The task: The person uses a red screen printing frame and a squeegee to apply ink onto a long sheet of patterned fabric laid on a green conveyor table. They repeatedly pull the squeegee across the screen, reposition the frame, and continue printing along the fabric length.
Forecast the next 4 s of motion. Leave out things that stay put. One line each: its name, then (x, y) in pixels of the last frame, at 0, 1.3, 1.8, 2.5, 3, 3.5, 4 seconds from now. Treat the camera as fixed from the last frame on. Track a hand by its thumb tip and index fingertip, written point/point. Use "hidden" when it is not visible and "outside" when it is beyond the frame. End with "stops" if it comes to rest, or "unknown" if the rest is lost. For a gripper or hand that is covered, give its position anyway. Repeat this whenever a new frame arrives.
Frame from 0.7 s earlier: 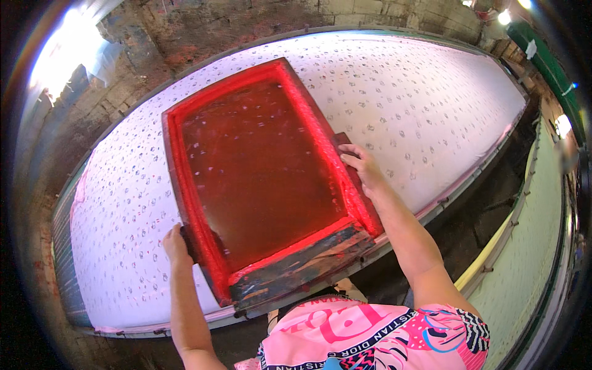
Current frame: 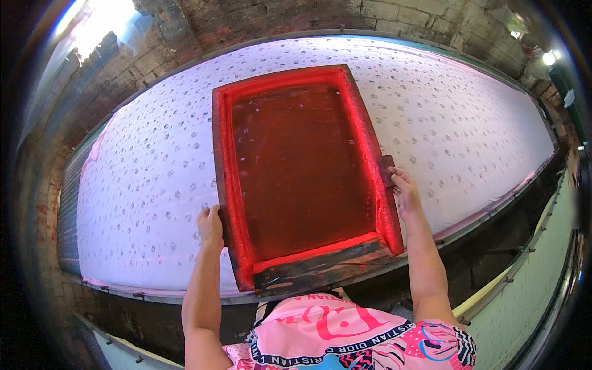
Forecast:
red screen printing frame: (303, 171) (303, 188) (299, 183) (298, 174) (299, 174) (297, 178) (300, 185)
long ink-stained squeegee: (322, 265) (319, 261) (306, 193) (291, 105) (290, 97) (294, 104) (309, 166)
left hand: (215, 205)/(220, 212) (227, 194)/(231, 201) (225, 199)/(230, 207) (214, 211)/(218, 217) (214, 215)/(217, 222) (212, 212)/(218, 220) (210, 204)/(206, 202)
right hand: (392, 176)/(389, 168) (330, 268)/(316, 258) (311, 197)/(298, 189) (292, 107)/(284, 102) (295, 97)/(283, 94) (292, 106)/(290, 105) (307, 170)/(303, 168)

